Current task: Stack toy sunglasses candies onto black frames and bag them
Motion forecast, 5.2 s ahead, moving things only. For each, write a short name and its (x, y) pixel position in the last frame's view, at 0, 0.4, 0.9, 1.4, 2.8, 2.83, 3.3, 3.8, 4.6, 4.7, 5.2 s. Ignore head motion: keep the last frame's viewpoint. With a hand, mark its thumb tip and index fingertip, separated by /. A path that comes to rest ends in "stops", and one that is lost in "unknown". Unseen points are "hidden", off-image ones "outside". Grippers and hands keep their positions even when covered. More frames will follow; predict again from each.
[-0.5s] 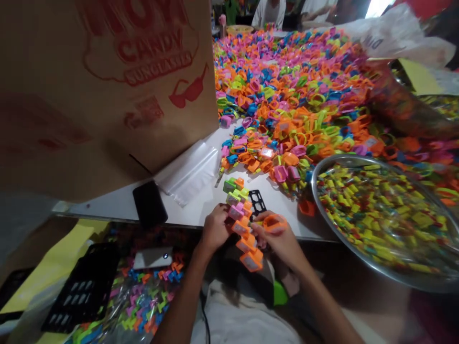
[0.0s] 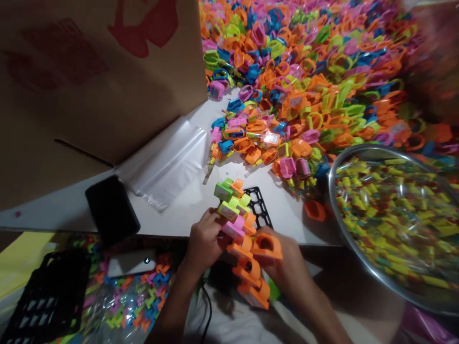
black frame with stacked toy candies: (250, 241) (250, 239) (251, 238) (252, 237) (237, 234) (238, 235) (239, 231) (239, 211) (239, 211) (239, 213) (246, 242)
orange toy watch candy: (267, 247) (257, 245) hidden hidden hidden hidden hidden hidden hidden hidden hidden
orange toy watch candy: hidden hidden (253, 155) (281, 213) hidden hidden hidden hidden hidden hidden hidden
orange toy watch candy: hidden hidden hidden hidden hidden hidden (218, 158) (274, 239) (256, 250) (256, 252) hidden
left hand: (230, 227)/(233, 230) (231, 226)/(232, 233) (232, 226)/(239, 224) (229, 226)/(233, 232) (215, 226)/(219, 233) (215, 226)/(219, 234) (217, 221)/(224, 222) (220, 211)/(224, 210) (218, 211)/(223, 210) (217, 212)/(224, 210) (225, 228)/(227, 229)
right hand: (251, 245)/(252, 249) (251, 251)/(241, 247) (255, 172)/(251, 169) (290, 226)/(289, 227) (231, 169)/(233, 177) (224, 162)/(229, 171) (223, 171)/(231, 176) (254, 244)/(255, 242) (249, 256)/(242, 252) (252, 256)/(245, 254) (258, 157)/(257, 144)

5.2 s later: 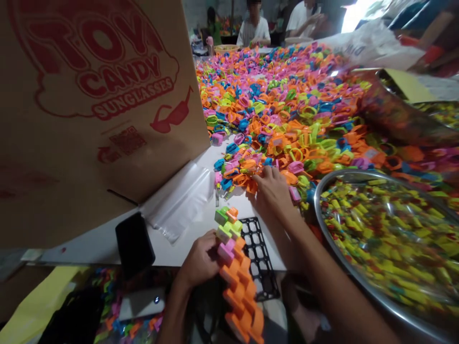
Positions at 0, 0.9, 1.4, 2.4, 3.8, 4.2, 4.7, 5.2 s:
black frame with stacked toy candies: (247, 268) (247, 264) (246, 265) (244, 267) (244, 262) (244, 253) (242, 257) (240, 259)
orange toy watch candy: hidden (283, 207) (256, 217) (244, 215) (240, 210) hidden hidden hidden
orange toy watch candy: hidden hidden hidden hidden hidden (260, 203) (264, 237) (246, 238)
left hand: (228, 254)/(229, 255) (225, 258)/(231, 254) (225, 257)/(231, 254) (229, 252)/(233, 249) (226, 252)/(229, 252) (224, 250)/(230, 244) stops
right hand: (253, 188)/(252, 177) (262, 212)/(266, 204) (249, 223)/(249, 224) (264, 202)/(267, 205) (254, 211)/(246, 203) (262, 215)/(262, 218) (245, 238)/(253, 243) (245, 246)/(237, 241)

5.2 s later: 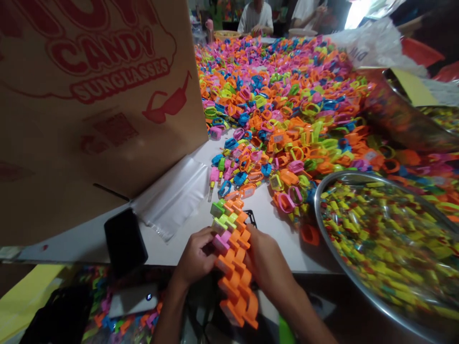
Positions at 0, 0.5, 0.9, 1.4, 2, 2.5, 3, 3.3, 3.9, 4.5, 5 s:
black frame with stacked toy candies: (238, 260) (242, 252) (241, 256) (241, 253) (242, 253) (237, 260) (227, 267) (230, 244) (231, 243) (233, 245) (232, 246)
orange toy watch candy: hidden hidden (267, 193) (265, 248) (248, 255) hidden hidden hidden hidden hidden hidden
orange toy watch candy: hidden hidden hidden hidden hidden hidden (240, 196) (271, 229) (250, 261) hidden hidden
left hand: (223, 247)/(229, 246) (223, 249)/(229, 244) (222, 249)/(229, 244) (226, 248)/(226, 249) (225, 251)/(220, 253) (223, 252)/(218, 258) (209, 265)/(208, 266) (214, 250)/(213, 247) (215, 246)/(215, 246) (214, 246)/(214, 245) (214, 242)/(216, 241)
right hand: (243, 247)/(235, 242) (262, 189)/(253, 183) (262, 199)/(260, 196) (252, 254)/(255, 258) (254, 240)/(248, 237) (232, 193)/(238, 199) (238, 204)/(246, 211) (254, 237)/(254, 238) (247, 268)/(244, 267) (259, 205)/(255, 190) (253, 183)/(258, 186)

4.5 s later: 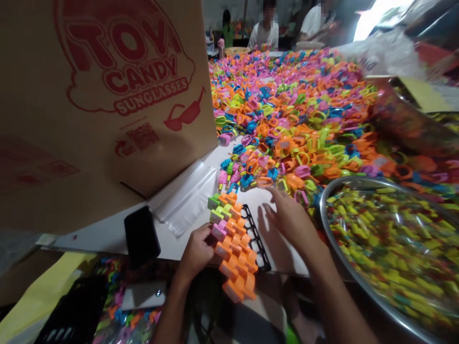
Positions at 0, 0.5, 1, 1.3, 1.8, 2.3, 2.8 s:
black frame with stacked toy candies: (240, 244) (239, 245) (236, 238) (236, 236) (237, 239) (238, 254) (240, 257)
orange toy watch candy: (265, 182) (263, 183) (281, 273) (272, 274) (253, 278) hidden hidden
left hand: (221, 244)/(222, 243) (222, 240)/(224, 239) (219, 241)/(219, 239) (219, 241)/(218, 238) (220, 242)/(217, 241) (223, 251)/(224, 245) (219, 253)/(225, 247)
right hand: (266, 207)/(262, 193) (260, 187)/(264, 190) (263, 277)/(260, 273) (256, 279)/(254, 277) (252, 286)/(243, 278) (256, 204)/(255, 210) (240, 195)/(244, 196)

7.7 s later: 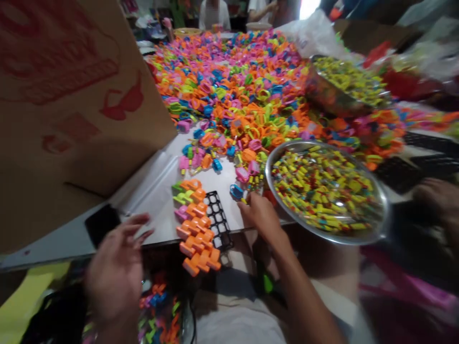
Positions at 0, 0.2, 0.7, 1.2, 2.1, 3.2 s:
blue toy watch candy: (237, 192) (239, 190) (224, 184) (225, 193) hidden (207, 194)
right hand: (240, 202)/(245, 204) (231, 203)/(235, 209) (207, 190)/(212, 194) (207, 195)/(215, 198) (206, 185)/(202, 187) (216, 197)/(220, 197)

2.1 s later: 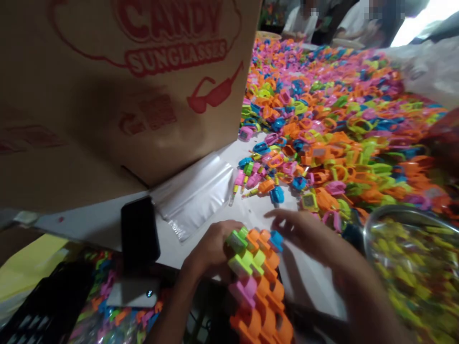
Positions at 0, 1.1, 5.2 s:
right hand: (270, 226)/(261, 223) (284, 252)/(284, 250) (288, 256)/(278, 247)

